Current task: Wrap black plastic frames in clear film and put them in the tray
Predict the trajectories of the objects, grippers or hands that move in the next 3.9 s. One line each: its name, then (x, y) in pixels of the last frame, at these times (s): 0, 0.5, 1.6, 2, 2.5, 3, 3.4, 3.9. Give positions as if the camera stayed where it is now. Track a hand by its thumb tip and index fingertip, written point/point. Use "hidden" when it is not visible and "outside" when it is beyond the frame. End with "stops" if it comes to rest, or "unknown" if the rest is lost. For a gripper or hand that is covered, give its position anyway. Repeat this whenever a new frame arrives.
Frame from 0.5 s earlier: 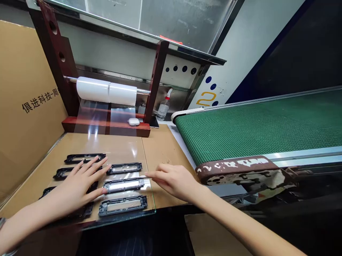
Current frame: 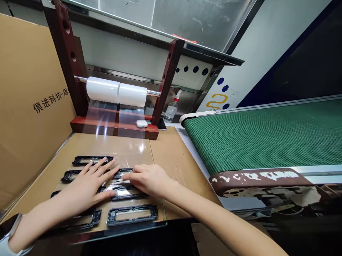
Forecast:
white craft knife: (140, 182) (128, 179) (140, 177) (127, 183) (110, 191) (91, 200) (108, 200) hidden
left hand: (116, 189)/(119, 168) (115, 190)/(119, 167) (54, 197)/(67, 172) (42, 216)/(59, 186) (42, 217)/(59, 187) (41, 217)/(59, 187) (44, 205)/(61, 180) (56, 191)/(69, 171)
right hand: (131, 179)/(124, 177) (139, 179)/(133, 177) (154, 181)/(144, 175) (77, 208)/(66, 200) (78, 208)/(66, 203) (108, 203)/(97, 198) (126, 197)/(117, 196) (79, 182)/(72, 179)

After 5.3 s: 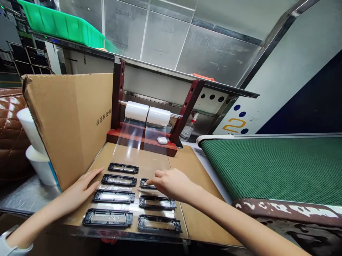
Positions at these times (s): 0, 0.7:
left hand: (99, 178)/(101, 167) (105, 173)/(110, 164)
right hand: (155, 182)/(147, 183) (121, 169)/(115, 168)

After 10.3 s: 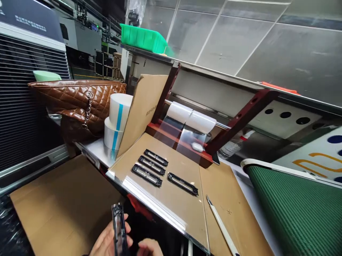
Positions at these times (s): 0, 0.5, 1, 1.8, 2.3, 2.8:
black plastic frame: hidden (91, 240) (62, 253) hidden hidden hidden
black plastic frame: (146, 176) (146, 176) (146, 176) (146, 176) (146, 176) (147, 184)

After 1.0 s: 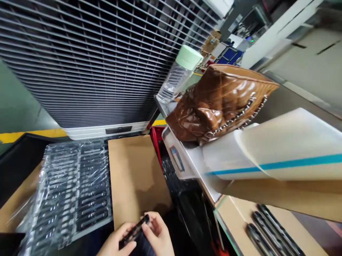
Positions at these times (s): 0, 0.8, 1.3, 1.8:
black plastic frame: (262, 243) (262, 243) (262, 243) outside
left hand: (133, 241)/(137, 228) (93, 193)/(86, 182) unknown
right hand: (143, 225)/(143, 218) (160, 245)/(157, 229) outside outside

